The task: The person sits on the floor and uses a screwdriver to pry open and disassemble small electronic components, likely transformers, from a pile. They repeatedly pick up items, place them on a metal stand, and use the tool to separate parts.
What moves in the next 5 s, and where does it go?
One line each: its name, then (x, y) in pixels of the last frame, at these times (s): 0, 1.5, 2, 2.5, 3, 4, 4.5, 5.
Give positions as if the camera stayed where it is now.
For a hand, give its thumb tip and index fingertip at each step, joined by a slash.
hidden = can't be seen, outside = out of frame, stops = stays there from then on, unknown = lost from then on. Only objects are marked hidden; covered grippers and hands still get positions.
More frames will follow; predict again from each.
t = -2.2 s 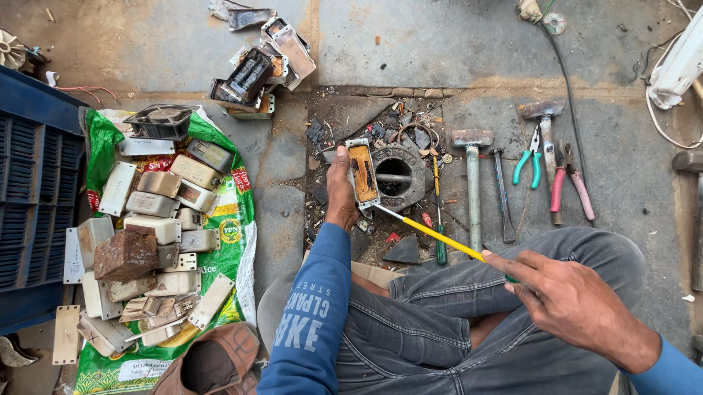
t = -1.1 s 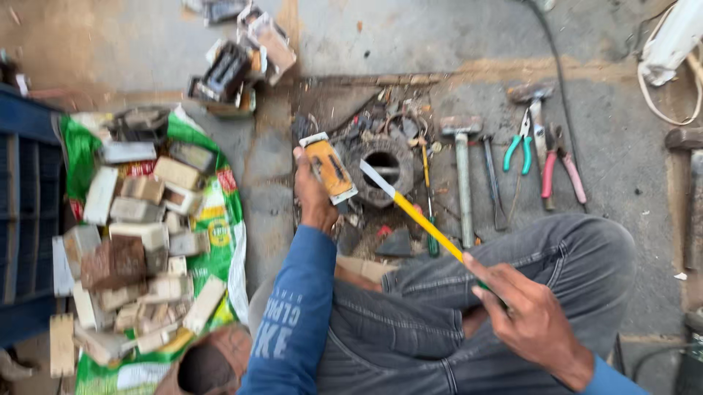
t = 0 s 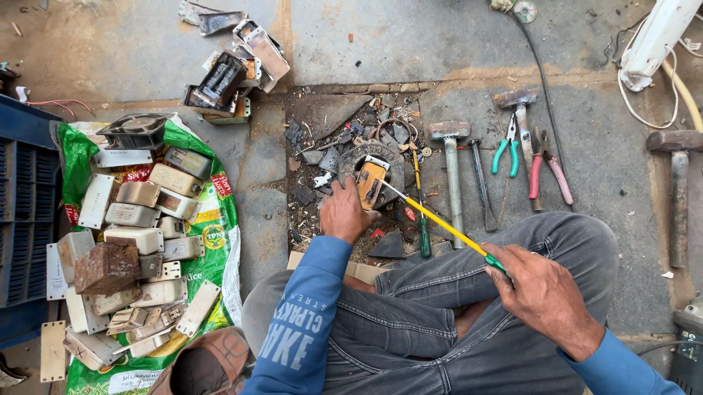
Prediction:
open metal transformer casing with orange core: (370, 183) (374, 175) (371, 172) (370, 170) (368, 171) (381, 170) stops
long yellow screwdriver with green handle: (456, 234) (441, 175) (446, 225) (424, 244) (429, 229) (430, 222) (420, 236) (418, 234)
left hand: (379, 217)/(349, 185) (383, 210)/(358, 163) (392, 205)/(351, 163) (376, 201)/(352, 170) (374, 195)/(349, 180) (366, 150)/(362, 142) stops
right hand: (487, 274)/(483, 244) (493, 183)/(471, 174) (476, 258)/(466, 234) (443, 278)/(441, 260) (447, 258)/(445, 238) (454, 255)/(453, 237) (439, 277)/(439, 258) (434, 272)/(434, 257)

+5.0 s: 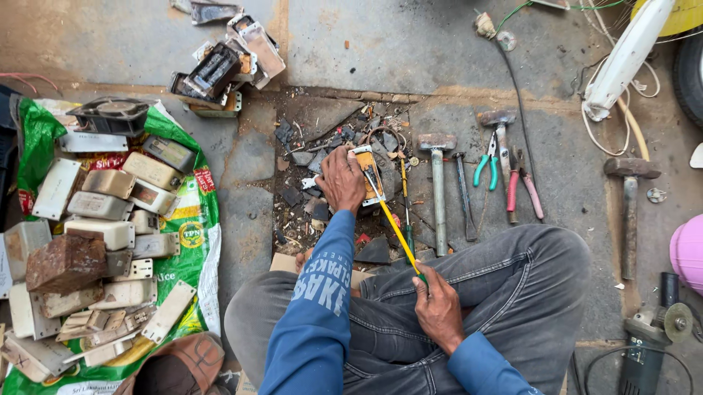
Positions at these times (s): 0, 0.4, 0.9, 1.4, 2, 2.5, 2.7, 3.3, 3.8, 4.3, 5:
long yellow screwdriver with green handle: (402, 241) (413, 235) (405, 240) (401, 239) (427, 219) (446, 208) (446, 208) (439, 198) (441, 197) (417, 213) (409, 217)
left hand: (351, 155)/(351, 153) (351, 154)/(345, 147) (352, 154)/(352, 152) (347, 154)/(348, 155) (345, 153)/(346, 155) (363, 154)/(360, 153) (367, 155)/(355, 153) (375, 196)/(350, 184) (373, 198)/(348, 183) (383, 198)/(352, 188) (385, 198)/(351, 188)
right hand: (416, 279)/(417, 264) (429, 271)/(428, 252) (420, 279)/(420, 261) (416, 272)/(419, 255) (455, 258)/(448, 232) (483, 235)/(466, 212) (487, 240)/(471, 216) (474, 219)/(461, 203) (472, 215)/(458, 198) (451, 250)/(435, 219) (429, 252)/(425, 233)

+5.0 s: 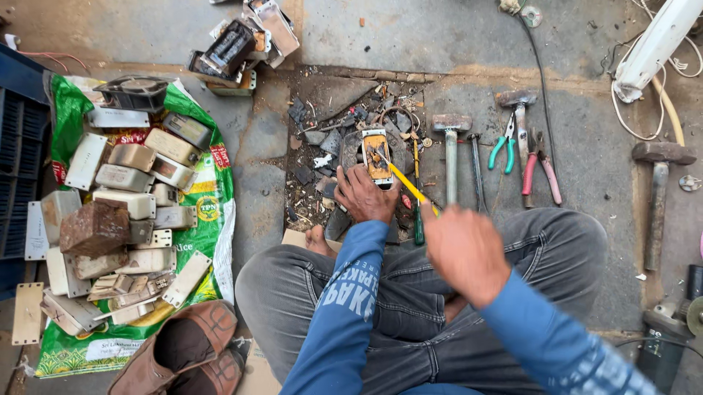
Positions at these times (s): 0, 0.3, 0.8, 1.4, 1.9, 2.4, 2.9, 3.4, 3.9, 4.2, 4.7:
open metal transformer casing with orange core: (377, 157) (377, 155) (376, 155) (379, 155) (378, 157) (378, 157) (362, 156) (343, 141) (342, 124) (328, 147) (345, 160)
long yellow screwdriver with green handle: (418, 195) (410, 209) (425, 195) (419, 197) (414, 192) (425, 215) (460, 182) (454, 192) (437, 191) (420, 209) (413, 213)
left hand: (398, 179)/(363, 169) (392, 179)/(363, 168) (394, 179)/(360, 158) (396, 184)/(365, 159) (393, 182)/(364, 160) (396, 181)/(365, 160) (376, 158)/(350, 136) (350, 153)/(333, 117) (342, 153)/(334, 126) (336, 172)/(316, 150) (321, 174)/(315, 164)
right hand: (437, 231)/(434, 212) (425, 254)/(421, 228) (451, 230)/(438, 203) (441, 234)/(431, 209) (425, 225)/(423, 200) (444, 241)/(439, 218) (469, 218)/(468, 194) (463, 232)/(463, 207) (454, 236)/(452, 212) (435, 239)/(436, 210) (435, 242)/(427, 239)

